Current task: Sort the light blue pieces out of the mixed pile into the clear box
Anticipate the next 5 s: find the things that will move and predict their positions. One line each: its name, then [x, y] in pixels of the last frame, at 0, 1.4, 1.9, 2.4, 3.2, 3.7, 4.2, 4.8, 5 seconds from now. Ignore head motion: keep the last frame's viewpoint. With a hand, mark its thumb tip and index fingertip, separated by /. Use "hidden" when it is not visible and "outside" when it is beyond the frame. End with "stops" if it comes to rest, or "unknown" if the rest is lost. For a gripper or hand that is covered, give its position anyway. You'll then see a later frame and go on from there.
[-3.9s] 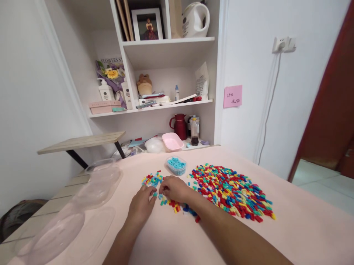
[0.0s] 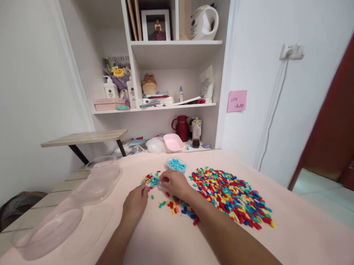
right hand: [163, 184]/[160, 182] [167, 182]/[162, 180] [166, 188]/[156, 185] [161, 190]/[152, 189] [177, 168]/[170, 162] [159, 192]/[151, 196] unknown

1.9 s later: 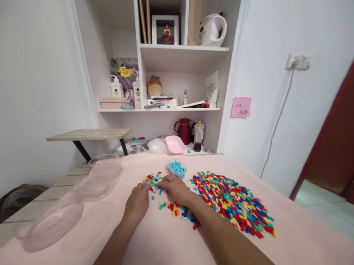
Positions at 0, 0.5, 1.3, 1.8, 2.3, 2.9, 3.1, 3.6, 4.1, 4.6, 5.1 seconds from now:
left hand: [146, 192]/[152, 188] [144, 192]/[151, 192] [144, 194]/[152, 194] [141, 193]/[148, 192] [141, 192]/[148, 192] [143, 191]/[152, 191] [144, 193]/[152, 188] [145, 195]/[153, 187] [147, 193]/[154, 192] [145, 190]/[153, 191] [140, 196]/[147, 183]
right hand: [167, 190]/[157, 186] [162, 191]/[153, 190] [179, 170]/[172, 163] [160, 193]/[153, 196] unknown

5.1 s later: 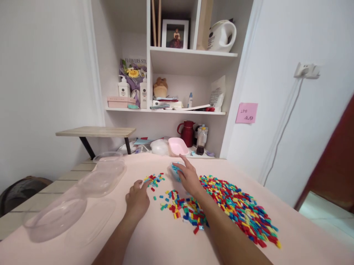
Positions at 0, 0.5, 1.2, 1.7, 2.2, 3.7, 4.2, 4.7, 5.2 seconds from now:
left hand: [142, 194]/[149, 183] [142, 196]/[154, 186] [140, 191]/[150, 191] [139, 190]/[146, 185] [141, 195]/[153, 189] [140, 192]/[146, 183] [145, 196]/[156, 185] [144, 199]/[155, 184] [146, 196]/[154, 183]
right hand: [179, 172]/[172, 167] [167, 194]/[158, 182] [165, 195]/[155, 193] [179, 174]/[169, 167] [170, 181]/[160, 175] [176, 177]/[166, 170] [173, 178]/[163, 171] [164, 194]/[157, 185] [160, 192]/[157, 179]

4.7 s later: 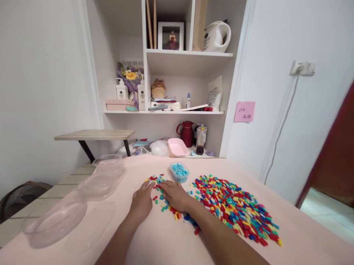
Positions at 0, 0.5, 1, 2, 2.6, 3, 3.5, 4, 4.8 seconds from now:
left hand: [145, 201]/[155, 186] [147, 198]/[154, 184] [143, 197]/[155, 185] [144, 193]/[152, 191] [144, 194]/[153, 193] [144, 195]/[153, 193] [143, 191]/[149, 189] [141, 190]/[147, 182] [142, 188]/[152, 179]
right hand: [164, 195]/[157, 186] [161, 194]/[157, 181] [164, 199]/[158, 187] [161, 196]/[156, 198] [159, 200]/[154, 201] [158, 203]/[151, 202] [178, 163]/[174, 161] [166, 184]/[158, 182] [168, 185]/[160, 178]

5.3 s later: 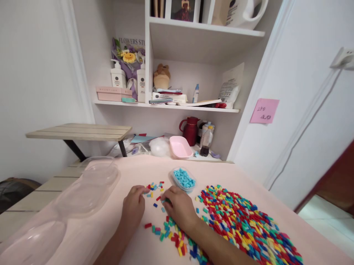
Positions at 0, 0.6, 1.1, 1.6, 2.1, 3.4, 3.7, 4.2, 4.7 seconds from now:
yellow piece: hidden [158, 197] [161, 193] [159, 191] [153, 221] stops
light blue piece: hidden hidden hidden hidden hidden [148, 195] [150, 195] [161, 196] hidden
left hand: [139, 197]/[149, 192] [162, 198]/[163, 188] [157, 196]/[160, 189] [157, 194]/[161, 189] [153, 193]/[158, 192] [144, 199]/[149, 194] [146, 197]/[150, 196] [156, 196]/[161, 197] [141, 188]/[147, 186]
right hand: [167, 203]/[161, 201] [160, 195]/[161, 197] [163, 193]/[162, 195] [164, 190]/[163, 192] [189, 176]/[183, 170] [183, 180]/[177, 176] [169, 197]/[161, 195] [164, 201]/[161, 201] [179, 180]/[176, 181]

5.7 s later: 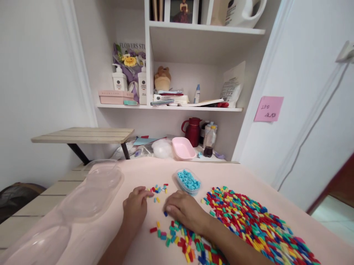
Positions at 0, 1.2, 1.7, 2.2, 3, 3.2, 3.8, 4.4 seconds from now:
light blue piece: hidden [155, 200] [162, 203] [161, 206] hidden hidden hidden hidden
left hand: [142, 198]/[153, 194] [153, 203]/[156, 199] [155, 198]/[158, 199] [151, 193]/[155, 192] [150, 195]/[155, 193] [150, 195]/[155, 193] [146, 193]/[151, 191] [145, 200]/[155, 190]
right hand: [168, 208]/[164, 213] [171, 204]/[166, 207] [172, 203]/[164, 201] [168, 205]/[168, 210] [185, 182]/[176, 176] [187, 187]/[178, 182] [170, 208]/[165, 210] [194, 176]/[187, 170]

